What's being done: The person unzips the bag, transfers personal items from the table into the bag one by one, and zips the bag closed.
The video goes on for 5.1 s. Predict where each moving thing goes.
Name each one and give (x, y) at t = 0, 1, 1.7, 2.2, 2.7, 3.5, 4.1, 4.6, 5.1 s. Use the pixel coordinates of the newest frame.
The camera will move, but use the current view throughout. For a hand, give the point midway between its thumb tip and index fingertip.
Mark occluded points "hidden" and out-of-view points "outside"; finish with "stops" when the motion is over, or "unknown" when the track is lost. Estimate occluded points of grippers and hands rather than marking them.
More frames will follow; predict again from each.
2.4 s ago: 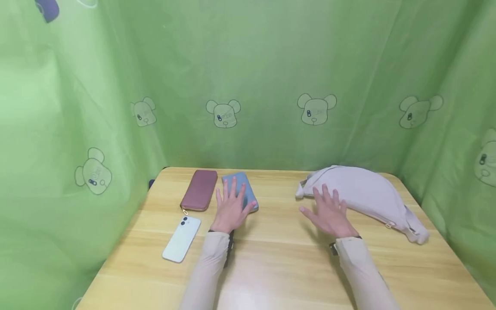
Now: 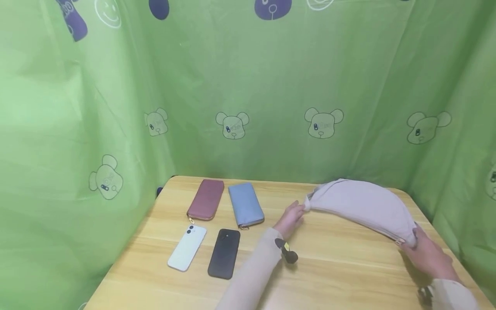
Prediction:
lavender fabric waist bag: (366, 205) (361, 209) (342, 205) (329, 202) (324, 200) (325, 201) (323, 201) stops
left hand: (316, 206) (313, 204) (294, 199) (283, 198) (282, 198) (335, 221) (346, 230) (350, 229) (356, 235)
right hand: (417, 231) (415, 235) (396, 228) (382, 224) (375, 223) (371, 225) (369, 225) stops

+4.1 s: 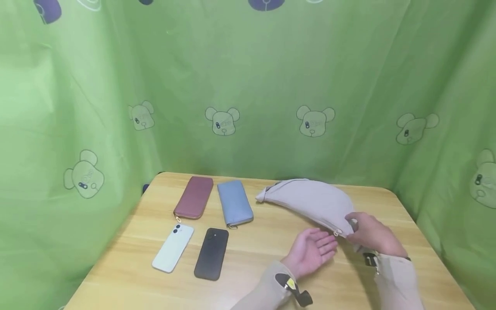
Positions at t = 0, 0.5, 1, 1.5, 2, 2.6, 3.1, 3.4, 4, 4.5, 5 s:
left hand: (335, 229) (338, 229) (345, 235) (346, 236) (344, 237) (344, 238) (343, 238) (342, 237) (334, 230) (331, 228) (329, 228)
right hand: (357, 225) (355, 227) (356, 227) (355, 228) (355, 231) (357, 233) (357, 234) (357, 235) (360, 234) (363, 243) (364, 244)

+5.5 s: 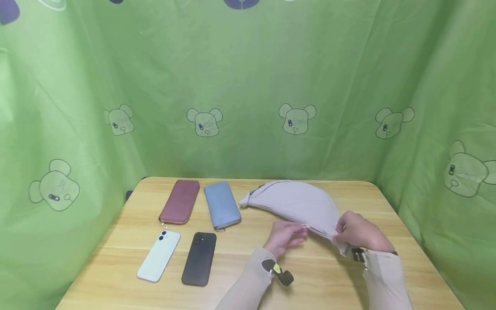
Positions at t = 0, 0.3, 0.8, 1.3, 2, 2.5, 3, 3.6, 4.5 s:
left hand: (315, 225) (314, 224) (314, 224) (312, 223) (310, 223) (306, 221) (303, 220) (300, 218) (298, 217)

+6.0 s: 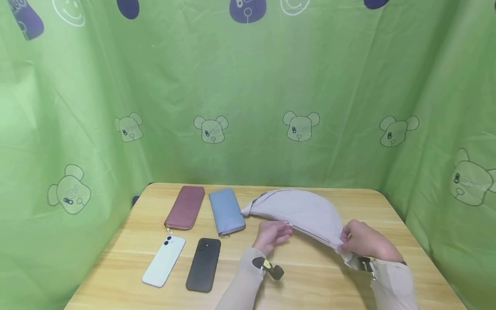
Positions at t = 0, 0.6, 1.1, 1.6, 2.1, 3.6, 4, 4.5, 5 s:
left hand: (298, 222) (296, 221) (293, 220) (290, 219) (289, 218) (286, 217) (283, 216) stops

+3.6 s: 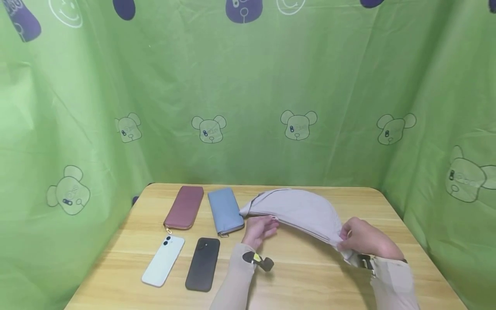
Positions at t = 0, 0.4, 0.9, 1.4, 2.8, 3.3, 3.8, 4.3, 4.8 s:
left hand: (284, 216) (282, 215) (282, 215) (280, 214) (276, 213) stops

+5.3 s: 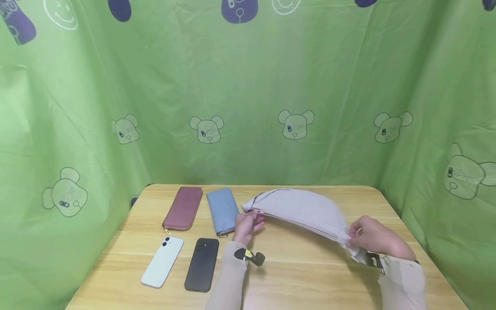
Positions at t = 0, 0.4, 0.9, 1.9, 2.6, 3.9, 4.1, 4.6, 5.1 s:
left hand: (270, 210) (269, 210) (268, 209) (264, 206) (261, 202) (293, 225) (307, 239) (311, 249) (314, 252)
right hand: (360, 242) (360, 242) (362, 242) (362, 245) (344, 247) (314, 226) (313, 233) (316, 234) (319, 231)

